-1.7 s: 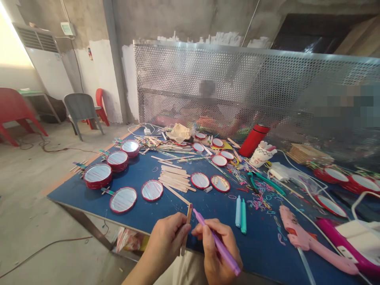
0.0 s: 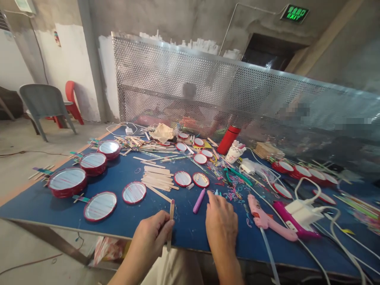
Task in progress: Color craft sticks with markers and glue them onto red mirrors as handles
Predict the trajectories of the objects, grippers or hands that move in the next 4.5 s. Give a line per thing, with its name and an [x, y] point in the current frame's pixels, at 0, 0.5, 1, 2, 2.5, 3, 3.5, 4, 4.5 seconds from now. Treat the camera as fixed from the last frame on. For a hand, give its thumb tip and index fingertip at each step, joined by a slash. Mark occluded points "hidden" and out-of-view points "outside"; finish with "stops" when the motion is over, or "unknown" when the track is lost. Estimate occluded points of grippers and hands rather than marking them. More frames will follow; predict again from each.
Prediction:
light blue marker: [217, 195] [222, 201] [208, 204] [193, 238] [192, 236] [191, 235] [191, 235] [191, 237] [195, 237]
right hand: [213, 202]/[207, 192] [228, 208]/[225, 202] [207, 209]/[207, 202] [186, 224]/[182, 221] [186, 224]/[182, 221] [184, 225]/[180, 221] [186, 224]/[182, 221] [184, 226]/[180, 223] [188, 224]/[183, 223]

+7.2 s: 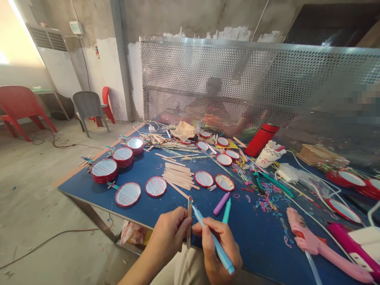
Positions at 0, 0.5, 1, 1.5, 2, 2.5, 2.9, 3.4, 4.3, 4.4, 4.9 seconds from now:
wooden craft stick: [189, 222] [189, 222] [189, 223] [189, 223] [189, 222] [189, 222] [190, 219] [187, 214] [189, 210] stops
light blue marker: [214, 240] [213, 239] [211, 237] [213, 237] [216, 240] [216, 241] [223, 236] [247, 219] stops
mint green marker: [226, 212] [226, 212] [226, 212] [226, 212] [226, 212] [226, 212] [226, 212] [226, 212] [226, 225] [223, 225] [238, 233]
left hand: [189, 217]/[184, 228] [188, 218]/[182, 229] [189, 218]/[186, 229] [188, 219]/[185, 229] [188, 218]/[183, 229] [189, 218]/[183, 229] [189, 216]/[185, 226] [187, 212]/[190, 217] [188, 213]/[188, 220] [188, 214]/[189, 221] [189, 215]/[189, 225]
right hand: [206, 226]/[202, 223] [206, 225]/[202, 222] [204, 226]/[201, 221] [206, 225]/[202, 220] [207, 226]/[204, 222] [208, 226]/[204, 223] [215, 223]/[213, 219] [258, 222]/[243, 204] [233, 219]/[220, 218] [231, 219]/[218, 218] [226, 215]/[224, 213]

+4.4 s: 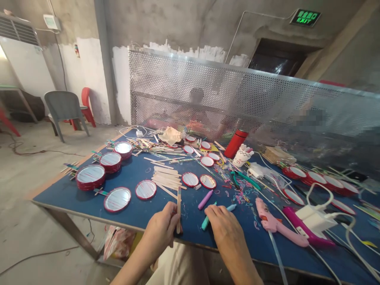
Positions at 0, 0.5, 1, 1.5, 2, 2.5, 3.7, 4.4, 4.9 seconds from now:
purple marker: [205, 199] [205, 199] [205, 199] [205, 199] [205, 199] [205, 199] [199, 204] [212, 211] [201, 229]
mint green marker: [208, 218] [219, 218] [201, 220] [198, 221] [198, 222] [198, 223] hidden hidden [217, 213]
right hand: [215, 214]/[204, 214] [211, 209]/[209, 208] [195, 210]/[194, 213] [191, 212]/[189, 212] [190, 213]/[189, 212] [190, 213]/[189, 213] [206, 199]/[200, 202] [208, 199]/[206, 203] [193, 218]/[191, 215]

